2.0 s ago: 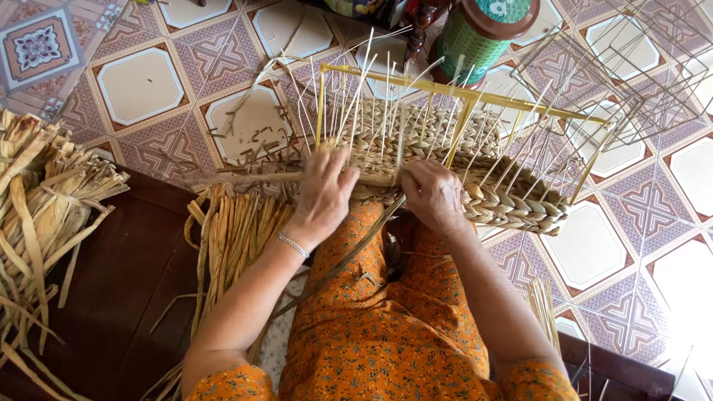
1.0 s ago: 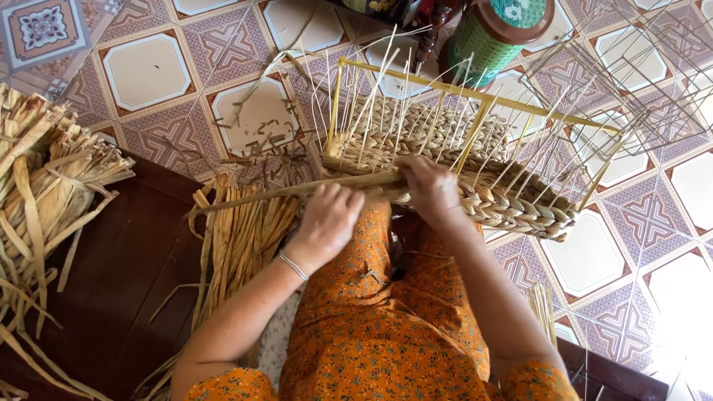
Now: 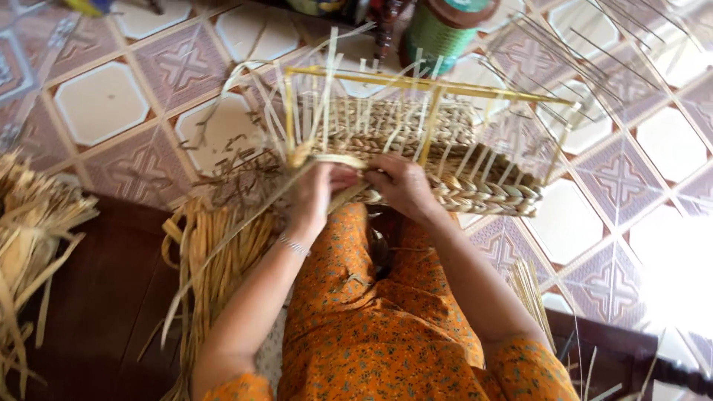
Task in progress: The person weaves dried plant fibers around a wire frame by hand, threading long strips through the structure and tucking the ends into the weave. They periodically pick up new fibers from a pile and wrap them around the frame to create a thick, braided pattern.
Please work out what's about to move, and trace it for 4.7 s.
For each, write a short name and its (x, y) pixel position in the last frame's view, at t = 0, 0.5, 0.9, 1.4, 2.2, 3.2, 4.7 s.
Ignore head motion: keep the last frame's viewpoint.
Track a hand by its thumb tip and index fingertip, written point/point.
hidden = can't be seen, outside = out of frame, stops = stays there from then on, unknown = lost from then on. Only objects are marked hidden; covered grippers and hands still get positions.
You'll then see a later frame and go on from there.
woven basket on yellow wire frame: (414, 147) (408, 143) (424, 151) (429, 150) (469, 148) stops
left hand: (332, 159)/(344, 163) (334, 187)/(331, 161) (319, 179)/(297, 180) (325, 174)/(304, 181) (355, 195)/(343, 193) (388, 182)/(393, 168) (369, 221)/(367, 204)
right hand: (367, 175)/(368, 169) (361, 178)/(357, 182) (368, 173)/(366, 170) (555, 199)/(552, 191) (429, 194)/(432, 174) (406, 185)/(404, 180) (391, 176)/(389, 167)

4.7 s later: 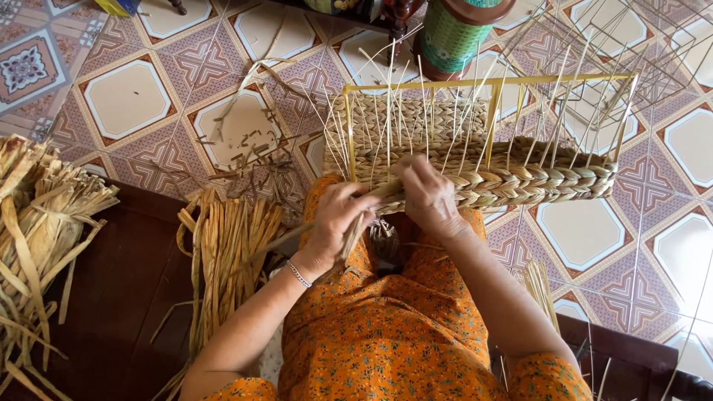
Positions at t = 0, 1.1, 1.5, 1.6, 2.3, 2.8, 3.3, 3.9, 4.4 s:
woven basket on yellow wire frame: (481, 147) (480, 149) (483, 152) (479, 152) (459, 151) (468, 148) (476, 143) (483, 142) (477, 143)
dried fiber strip: hidden hidden hidden hidden (224, 280) (217, 236) (281, 230) (301, 204) (283, 216)
left hand: (377, 215)/(376, 198) (383, 208)/(389, 197) (352, 198)/(348, 196) (355, 201)/(350, 201) (240, 216)/(239, 218) (304, 162)/(320, 165) (392, 187)/(385, 184) (356, 231)/(348, 213) (362, 168)/(364, 165)
right hand: (401, 172)/(400, 163) (396, 176)/(395, 172) (395, 176)/(394, 180) (396, 173)/(395, 178) (395, 183)/(389, 176) (396, 180)/(395, 180) (394, 190)/(398, 190) (392, 165)/(389, 146) (386, 178)/(382, 172)

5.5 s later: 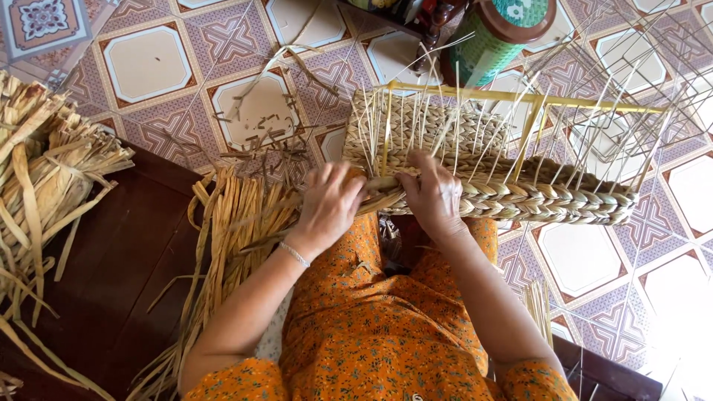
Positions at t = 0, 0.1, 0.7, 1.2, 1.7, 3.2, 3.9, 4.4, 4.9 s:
woven basket on yellow wire frame: (513, 158) (514, 157) (509, 156) (510, 160) (510, 162) (504, 161) (499, 160) (512, 158) (489, 123)
left hand: (366, 192)/(363, 186) (374, 203)/(362, 192) (320, 161)/(323, 153) (366, 175)/(368, 129) (374, 156)/(373, 142) (200, 190)/(230, 194) (368, 185)/(364, 176) (332, 157)/(340, 162) (379, 142)/(357, 113)
right hand: (402, 168)/(412, 158) (399, 168)/(414, 150) (384, 180)/(388, 178) (400, 160)/(401, 151) (379, 178)/(384, 175) (381, 167)/(388, 162) (383, 174)/(381, 165) (406, 163)/(407, 158) (608, 169)/(619, 149)

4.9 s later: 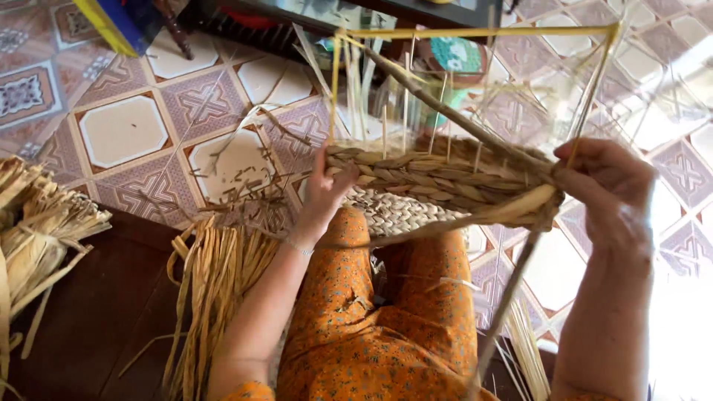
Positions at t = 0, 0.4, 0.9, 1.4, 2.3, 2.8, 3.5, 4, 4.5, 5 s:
woven basket on yellow wire frame: (451, 145) (432, 174) (416, 160) (419, 161) (420, 160) (418, 163) (420, 164) (412, 163) (419, 165) (421, 163)
left hand: (354, 171)/(332, 145) (369, 219)/(342, 176) (452, 222)/(455, 216) (484, 232)/(483, 231) (437, 220)/(442, 212) (438, 259)/(464, 233) (437, 172)/(453, 159) (453, 201)/(466, 175) (477, 262)/(478, 250) (406, 237)/(411, 236)
right hand: (558, 175)/(564, 157) (512, 223)/(520, 208) (492, 209)/(492, 200) (500, 219)/(501, 211) (493, 211)/(497, 211) (489, 216)/(485, 211) (471, 228)/(472, 212) (478, 225)/(478, 222) (472, 217)/(472, 215) (473, 209)/(477, 220)

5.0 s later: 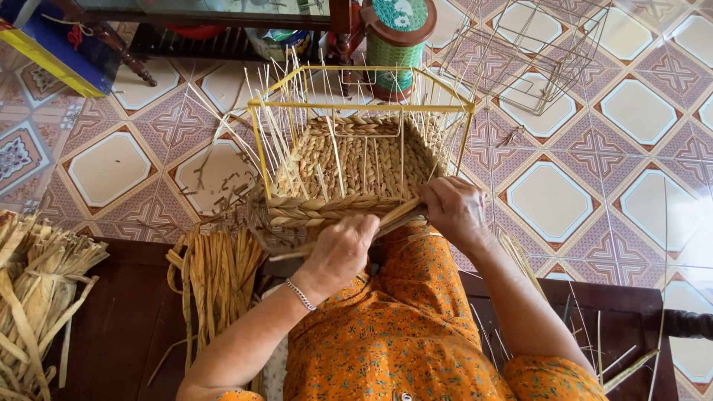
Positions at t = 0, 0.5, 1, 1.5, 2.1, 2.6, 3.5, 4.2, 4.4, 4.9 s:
left hand: (365, 229)/(369, 228) (379, 244)/(368, 216) (377, 196)/(378, 184) (400, 187)/(398, 195) (347, 201)/(364, 179) (381, 243)/(371, 214) (379, 188)/(380, 174) (349, 194)/(357, 178) (342, 200)/(344, 197) (358, 246)/(351, 208)
right hand: (423, 186)/(430, 195) (417, 179)/(423, 165) (408, 209)/(404, 195) (417, 202)/(417, 198) (407, 208)/(405, 196) (411, 184)/(410, 188) (402, 193)/(403, 190) (390, 206)/(390, 196) (392, 187)/(397, 190) (395, 180)/(402, 179)

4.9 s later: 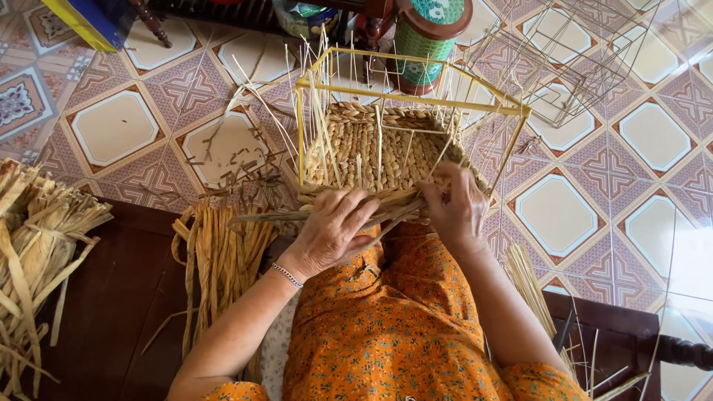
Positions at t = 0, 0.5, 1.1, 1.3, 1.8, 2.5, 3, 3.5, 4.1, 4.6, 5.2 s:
woven basket on yellow wire frame: (401, 145) (403, 144) (403, 144) (402, 142) (399, 149) (408, 149) (425, 147) (422, 151) (401, 148) (399, 147) (414, 146)
dried fiber strip: hidden hidden hidden hidden hidden hidden hidden hidden hidden (223, 294) (219, 276)
left hand: (378, 240)/(378, 201) (381, 193)/(374, 157) (398, 181)/(398, 178) (396, 178)/(399, 169) (394, 181)/(393, 167) (385, 155)/(389, 155) (406, 196)/(409, 211) (370, 192)/(380, 196) (226, 234)/(225, 230) (233, 238)/(227, 233) (243, 207)/(244, 206)
right hand: (423, 178)/(431, 178) (408, 201)/(405, 191) (421, 190)/(418, 181) (420, 178)/(427, 162) (402, 198)/(399, 185) (411, 175)/(414, 170) (423, 182)/(433, 180) (419, 190)/(423, 188) (425, 191)/(428, 182) (425, 188)/(429, 181) (436, 191)/(434, 175)

